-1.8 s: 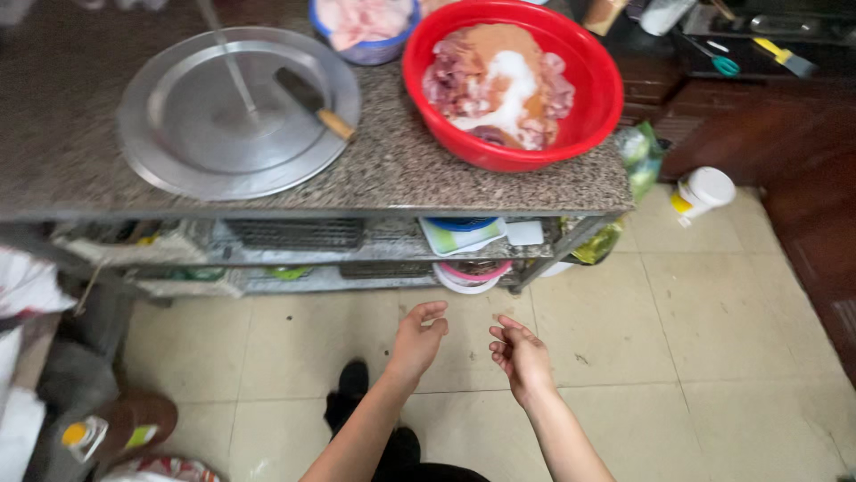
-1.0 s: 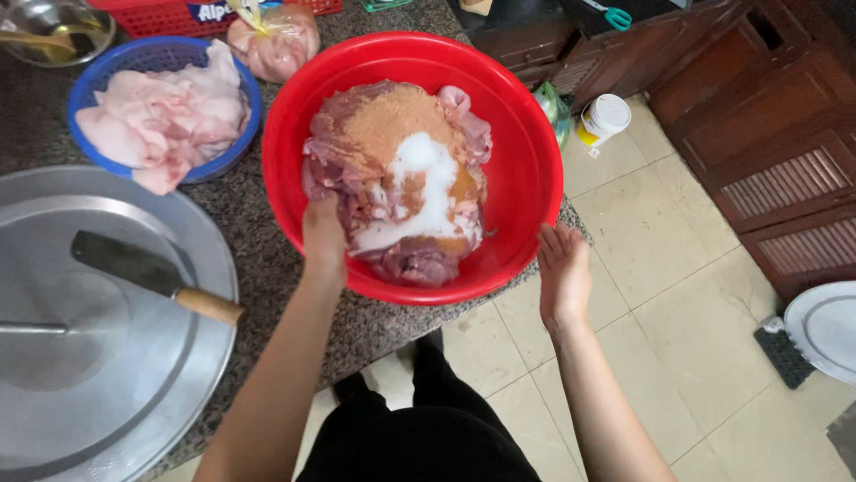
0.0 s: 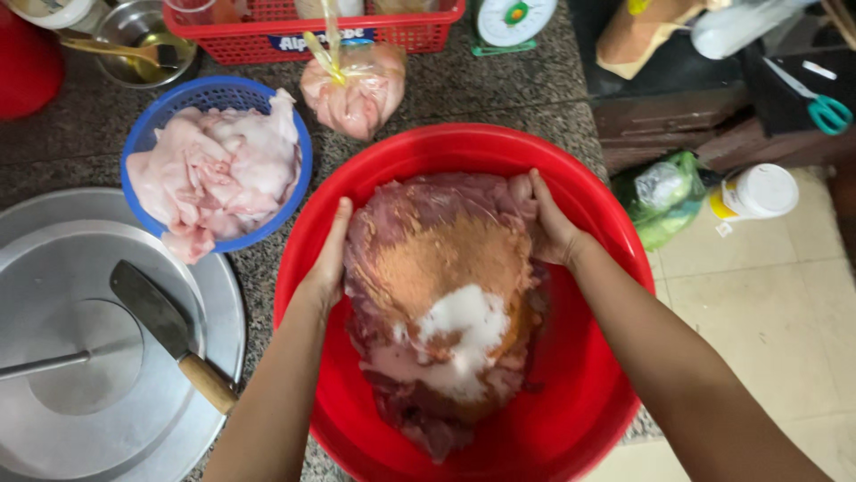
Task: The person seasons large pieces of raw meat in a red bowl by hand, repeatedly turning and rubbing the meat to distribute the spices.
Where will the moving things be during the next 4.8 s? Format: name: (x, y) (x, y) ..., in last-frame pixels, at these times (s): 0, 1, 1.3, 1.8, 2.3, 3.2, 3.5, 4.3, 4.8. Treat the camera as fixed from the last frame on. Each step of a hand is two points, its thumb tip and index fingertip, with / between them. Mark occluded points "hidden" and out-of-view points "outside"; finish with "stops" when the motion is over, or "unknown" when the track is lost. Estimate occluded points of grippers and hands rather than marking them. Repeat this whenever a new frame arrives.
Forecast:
pile of seasoned raw meat: (441, 301) (438, 297) (437, 345) (437, 340) (439, 323) (453, 303) (454, 323) (446, 329) (451, 356)
long strip of raw meat: hidden hidden hidden hidden hidden hidden hidden (475, 323) (567, 186)
left hand: (341, 202)/(382, 221) (406, 290)/(391, 206) (418, 365)/(393, 258) (410, 457)/(411, 328) (406, 380)/(408, 269) (431, 285)/(401, 206) (424, 358)/(410, 278) (467, 359)/(465, 318) (518, 202)/(509, 149)
right hand: (538, 168)/(482, 202) (492, 241)/(476, 202) (492, 349)/(485, 255) (486, 452)/(491, 347) (486, 378)/(479, 298) (486, 283)/(503, 236) (489, 355)/(505, 281) (484, 347)/(485, 305) (622, 225)/(641, 213)

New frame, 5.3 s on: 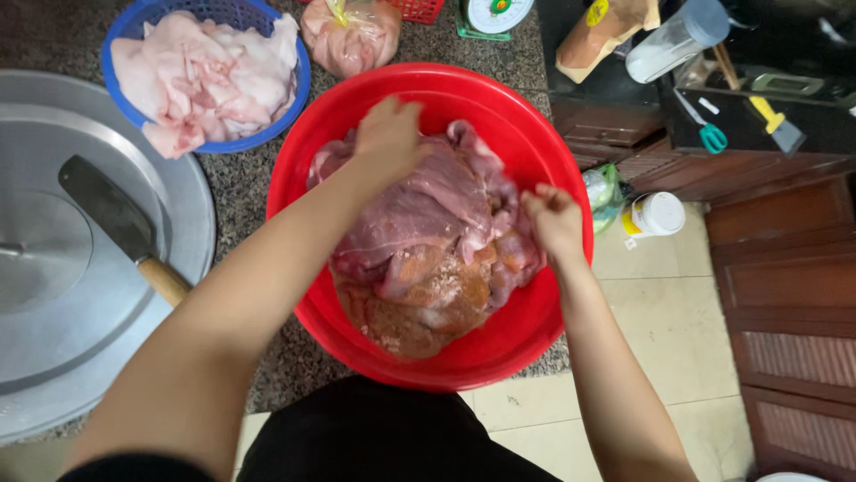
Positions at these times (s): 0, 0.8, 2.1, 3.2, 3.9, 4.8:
pile of seasoned raw meat: (421, 234) (413, 224) (426, 228) (419, 225) (426, 223) (428, 218)
long strip of raw meat: (492, 181) (485, 156) hidden hidden hidden hidden
left hand: (428, 152)/(416, 108) (365, 127)/(361, 157) (374, 202)/(418, 234) (405, 280)/(402, 301) (431, 250)/(435, 256) (391, 171)/(375, 155)
right hand: (527, 194)/(533, 188) (529, 197)/(501, 209) (506, 219)/(458, 226) (424, 279)/(401, 295) (452, 247)/(437, 250) (522, 207)/(523, 206)

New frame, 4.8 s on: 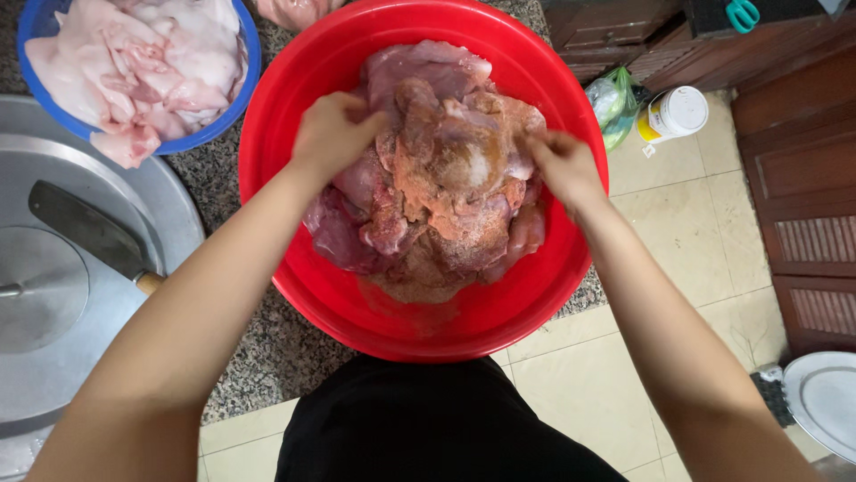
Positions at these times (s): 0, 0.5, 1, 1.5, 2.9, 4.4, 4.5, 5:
pile of seasoned raw meat: (431, 167) (424, 165) (429, 178) (437, 176) (436, 168) (437, 217) (433, 209) (417, 188)
left hand: (382, 121)/(362, 107) (350, 148)/(331, 148) (350, 184)/(387, 227) (365, 188)/(409, 213) (357, 197)/(327, 210) (436, 286)/(440, 294) (431, 282)/(432, 283) (415, 206)/(435, 220)
right hand: (531, 139)/(531, 137) (504, 181)/(497, 210) (487, 193)/(437, 208) (505, 182)/(461, 191) (527, 226)/(549, 208) (457, 271)/(434, 286) (453, 270)/(434, 276) (459, 216)/(445, 212)

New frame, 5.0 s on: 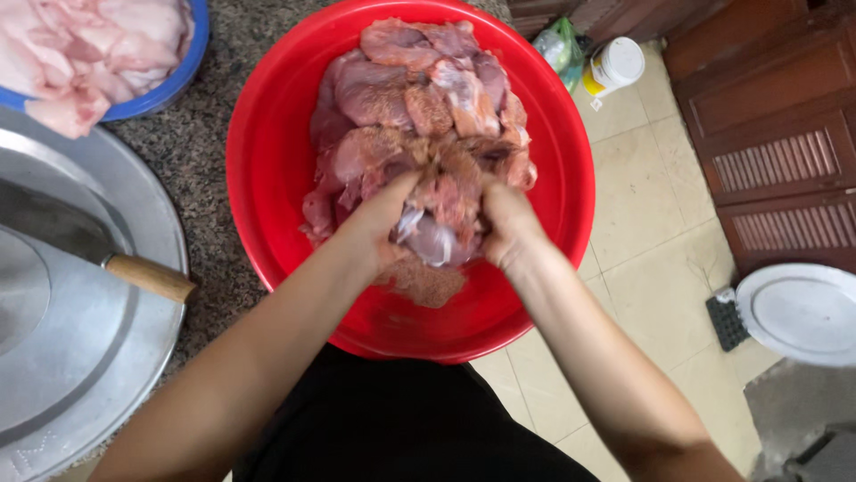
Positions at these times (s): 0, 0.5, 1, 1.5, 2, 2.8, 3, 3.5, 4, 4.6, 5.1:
pile of seasoned raw meat: (421, 150) (414, 119) (417, 113) (402, 132) (412, 133) (412, 144) (412, 144) (419, 145) (422, 138) (417, 132) (415, 127)
small chunk of raw meat: hidden hidden hidden hidden hidden (407, 230) (428, 238) (406, 279) (397, 227) (475, 259) (506, 92)
left hand: (420, 169)/(442, 183) (389, 72)/(421, 91) (393, 32)/(406, 59) (387, 120)/(395, 122) (347, 73)/(347, 70) (389, 213)/(398, 205) (410, 205)/(421, 210) (359, 182)/(365, 183) (358, 211)/(349, 176) (354, 191)/(329, 163) (347, 139)/(298, 110)
right hand: (466, 175)/(450, 173) (460, 83)/(441, 82) (449, 21)/(447, 36) (462, 34)/(451, 48) (437, 120)/(444, 88) (444, 200)/(435, 181) (464, 207)/(438, 206) (438, 266)/(441, 254) (379, 258)/(385, 240) (495, 256)/(479, 241) (536, 78)/(530, 67)

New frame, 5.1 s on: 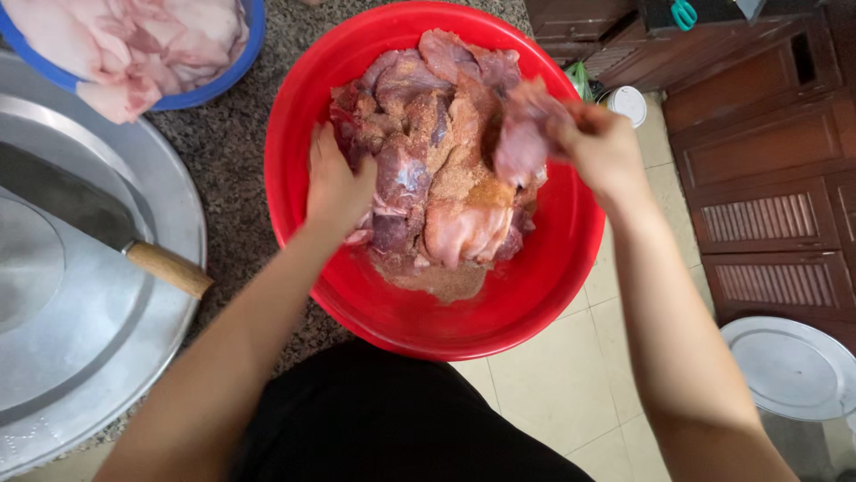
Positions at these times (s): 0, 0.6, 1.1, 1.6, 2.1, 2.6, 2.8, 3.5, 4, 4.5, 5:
pile of seasoned raw meat: (435, 154) (436, 177) (436, 178) (439, 191) (450, 173) (445, 172) (450, 174) (451, 195) (451, 190) (449, 175) (435, 177)
small chunk of raw meat: (526, 134) (502, 138) (509, 136) (509, 132) hidden hidden hidden hidden hidden hidden hidden
left hand: (368, 157)/(325, 123) (367, 133)/(344, 153) (356, 158)/(381, 195) (372, 191)/(430, 231) (434, 128)/(473, 160) (472, 93)/(505, 105) (491, 77)/(512, 93) (524, 42)/(516, 73) outside/(439, 125) (409, 6)/(447, 65) (348, 107)/(366, 118)
right hand: (556, 125)/(551, 114) (539, 184)/(508, 205) (493, 198)/(435, 218) (515, 236)/(465, 241) (549, 195)/(500, 198) (539, 166)/(531, 189) (541, 193)/(523, 205) (505, 182)/(537, 143) (500, 130)/(515, 95) (504, 114)/(512, 73) (469, 107)/(455, 63)

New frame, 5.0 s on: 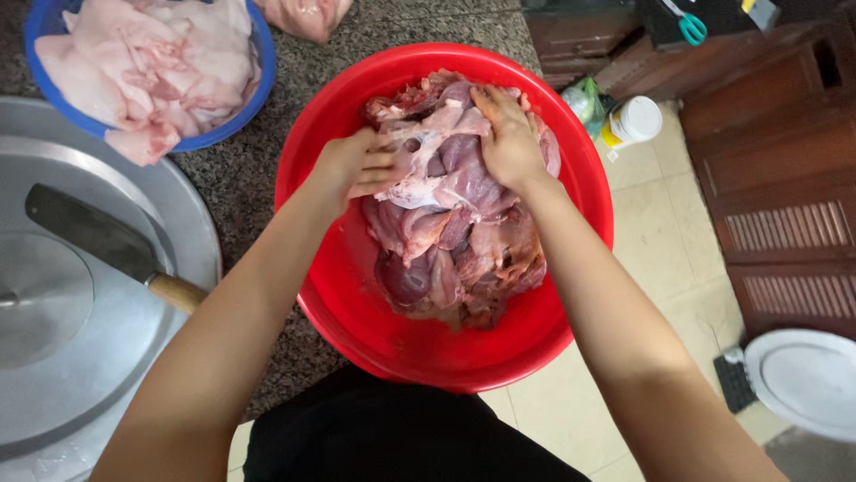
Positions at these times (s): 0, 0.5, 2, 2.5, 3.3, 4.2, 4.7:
pile of seasoned raw meat: (457, 198) (461, 193) (438, 254) (441, 231) (444, 212) (446, 220) (451, 227)
left hand: (373, 138)/(390, 146) (400, 171)/(351, 138) (356, 246)/(385, 265) (366, 240)/(392, 256) (373, 239)/(338, 240) (451, 133)/(437, 145) (457, 180)/(452, 165)
right hand: (488, 130)/(473, 90) (571, 216)/(576, 207) (495, 164)/(460, 199) (526, 167)/(507, 172) (479, 160)/(501, 132) (515, 146)/(471, 170) (514, 171)/(479, 197)

